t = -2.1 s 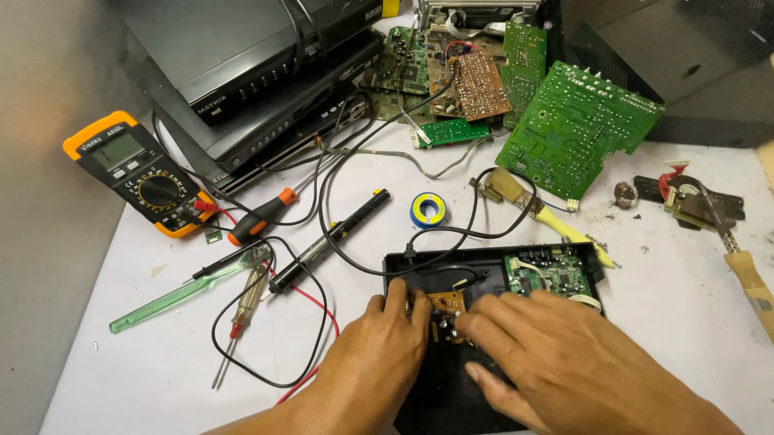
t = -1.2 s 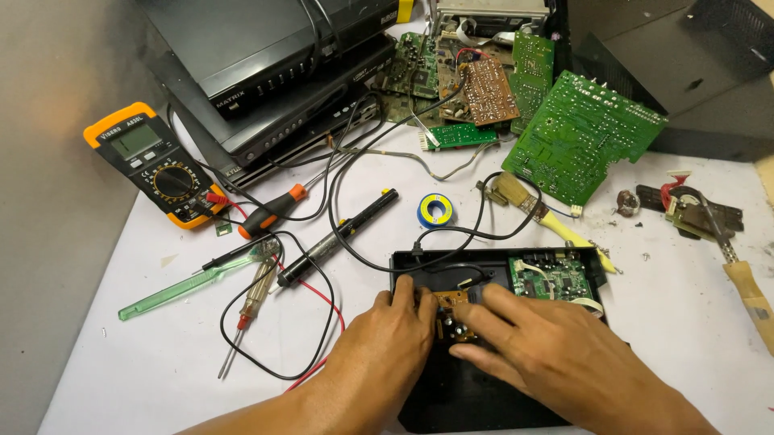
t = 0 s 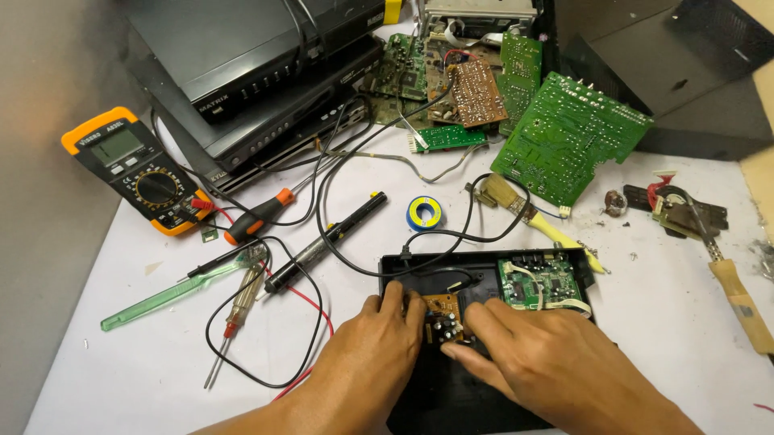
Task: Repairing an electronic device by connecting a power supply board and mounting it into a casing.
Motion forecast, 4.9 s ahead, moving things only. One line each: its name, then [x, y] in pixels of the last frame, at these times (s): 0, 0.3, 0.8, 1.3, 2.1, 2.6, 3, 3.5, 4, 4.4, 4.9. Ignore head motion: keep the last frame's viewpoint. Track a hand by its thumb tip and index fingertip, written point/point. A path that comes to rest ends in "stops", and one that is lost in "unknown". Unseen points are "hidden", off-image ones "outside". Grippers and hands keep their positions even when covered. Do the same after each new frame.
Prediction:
left hand: [401, 337]/[413, 312] [394, 353]/[412, 306] [386, 385]/[413, 307] [398, 359]/[415, 309] [382, 405]/[413, 312] [399, 366]/[414, 306] [404, 333]/[415, 298] stops
right hand: [448, 350]/[485, 335] [447, 351]/[487, 345] [469, 363]/[461, 325] [469, 362]/[476, 336] [473, 371]/[480, 344] [465, 356]/[488, 335] [470, 359]/[485, 332] [471, 366]/[471, 335] [472, 363]/[486, 333] [469, 361]/[491, 335] [469, 357]/[491, 327]

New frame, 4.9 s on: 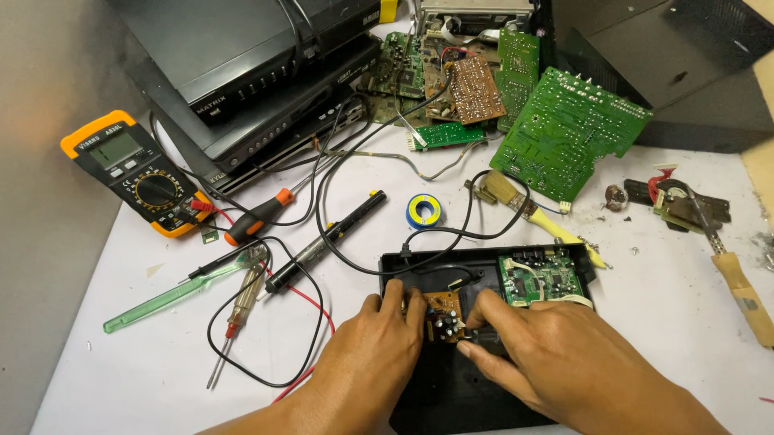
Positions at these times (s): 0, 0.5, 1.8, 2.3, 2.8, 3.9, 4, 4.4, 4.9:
black-handled screwdriver: [476, 337] [691, 247] [637, 263] [630, 263] [631, 263] hidden hidden hidden hidden
left hand: [399, 331]/[413, 302] [377, 409]/[411, 293] [391, 353]/[415, 285] [404, 358]/[422, 281] [425, 329]/[431, 293] [418, 314]/[457, 267] [416, 315]/[456, 267] [403, 315]/[414, 319] [401, 358]/[406, 287]
right hand: [469, 354]/[491, 324] [665, 220]/[671, 246] [617, 256]/[609, 250] [607, 257]/[604, 253] [611, 261]/[615, 256] [463, 295]/[462, 283] [460, 292]/[459, 285] [467, 295]/[450, 287] [460, 296]/[450, 287]

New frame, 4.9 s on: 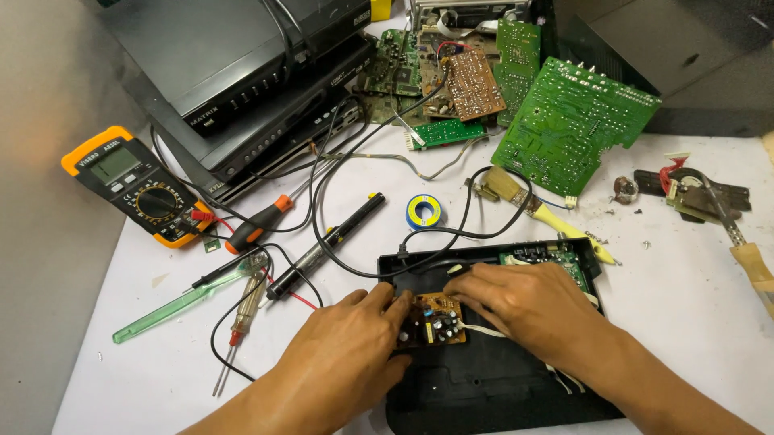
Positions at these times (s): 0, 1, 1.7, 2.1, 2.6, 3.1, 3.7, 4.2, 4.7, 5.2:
black-handled screwdriver: hidden hidden hidden hidden hidden hidden hidden [515, 306] [482, 269] [475, 270]
left hand: [403, 363]/[407, 291] [409, 356]/[409, 306] [406, 351]/[406, 312] [408, 355]/[405, 313] [408, 353]/[406, 312] [408, 353]/[406, 313] [407, 353]/[406, 315] [410, 356]/[408, 311] stops
right hand: [461, 299]/[451, 290] [459, 298]/[451, 288] [453, 298]/[456, 289] [462, 296]/[453, 288] [465, 299]/[454, 289] [463, 300]/[456, 291] [456, 300]/[454, 290] [495, 326]/[481, 307] [475, 278]/[471, 254] [467, 284]/[463, 259]

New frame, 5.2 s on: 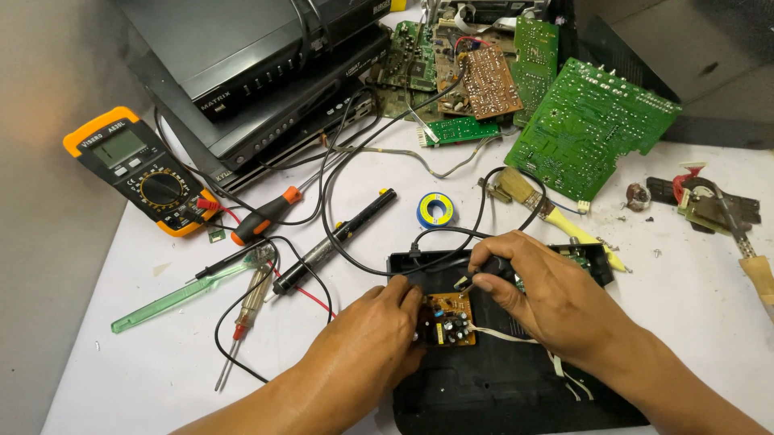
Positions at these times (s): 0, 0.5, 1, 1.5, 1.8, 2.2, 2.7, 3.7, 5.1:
black-handled screwdriver: [490, 271] [490, 269] [489, 269] [478, 292] [465, 287] hidden hidden hidden hidden
right hand: [482, 285]/[477, 259] [482, 283]/[478, 259] [480, 284]/[477, 259] [461, 307]/[467, 279] [444, 302]/[470, 284] [455, 312]/[472, 295] [477, 301]/[486, 289] [457, 285]/[490, 275] [465, 306]/[479, 264]

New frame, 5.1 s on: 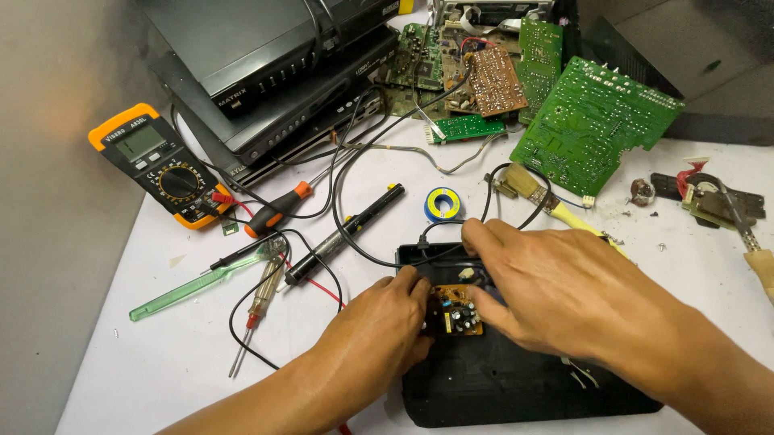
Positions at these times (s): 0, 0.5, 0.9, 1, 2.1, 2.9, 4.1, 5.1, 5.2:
black-handled screwdriver: hidden hidden hidden hidden hidden hidden [693, 235] [655, 256] [652, 255]
right hand: [473, 295]/[486, 254] [471, 293]/[491, 270] [470, 301]/[493, 271] [459, 292]/[493, 259] [482, 290]/[501, 253] [456, 290]/[504, 259] [679, 233]/[665, 230] [634, 248]/[633, 237] [632, 247]/[633, 240]

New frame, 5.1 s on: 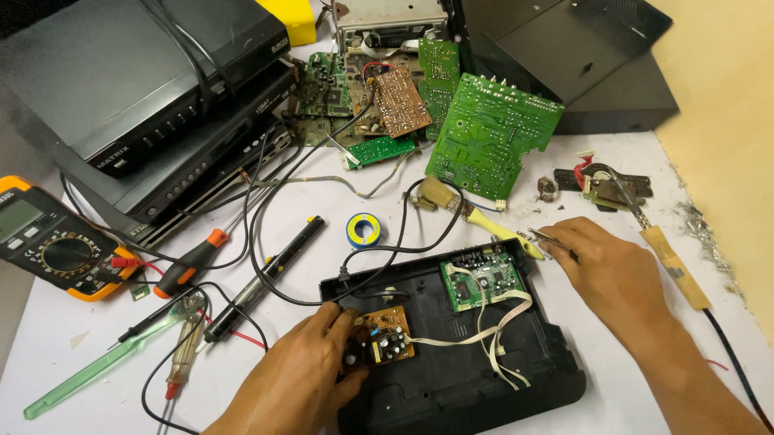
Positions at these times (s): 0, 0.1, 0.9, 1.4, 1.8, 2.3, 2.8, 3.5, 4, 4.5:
black-handled screwdriver: [566, 249] [564, 249] [432, 349] [337, 398] [321, 408] [319, 404] [325, 400] [326, 404] [331, 392] [340, 396]
left hand: [361, 378]/[354, 337] [360, 377]/[355, 331] [337, 303]/[346, 289] [313, 270]/[320, 262] stops
right hand: [547, 244]/[545, 234] [545, 244]/[547, 237] [435, 351]/[423, 334] [351, 372]/[344, 369] [336, 378]/[344, 376] [339, 374]/[346, 379] [345, 366]/[341, 374] [344, 367]/[351, 379] [351, 363]/[344, 370] [359, 372]/[342, 371]

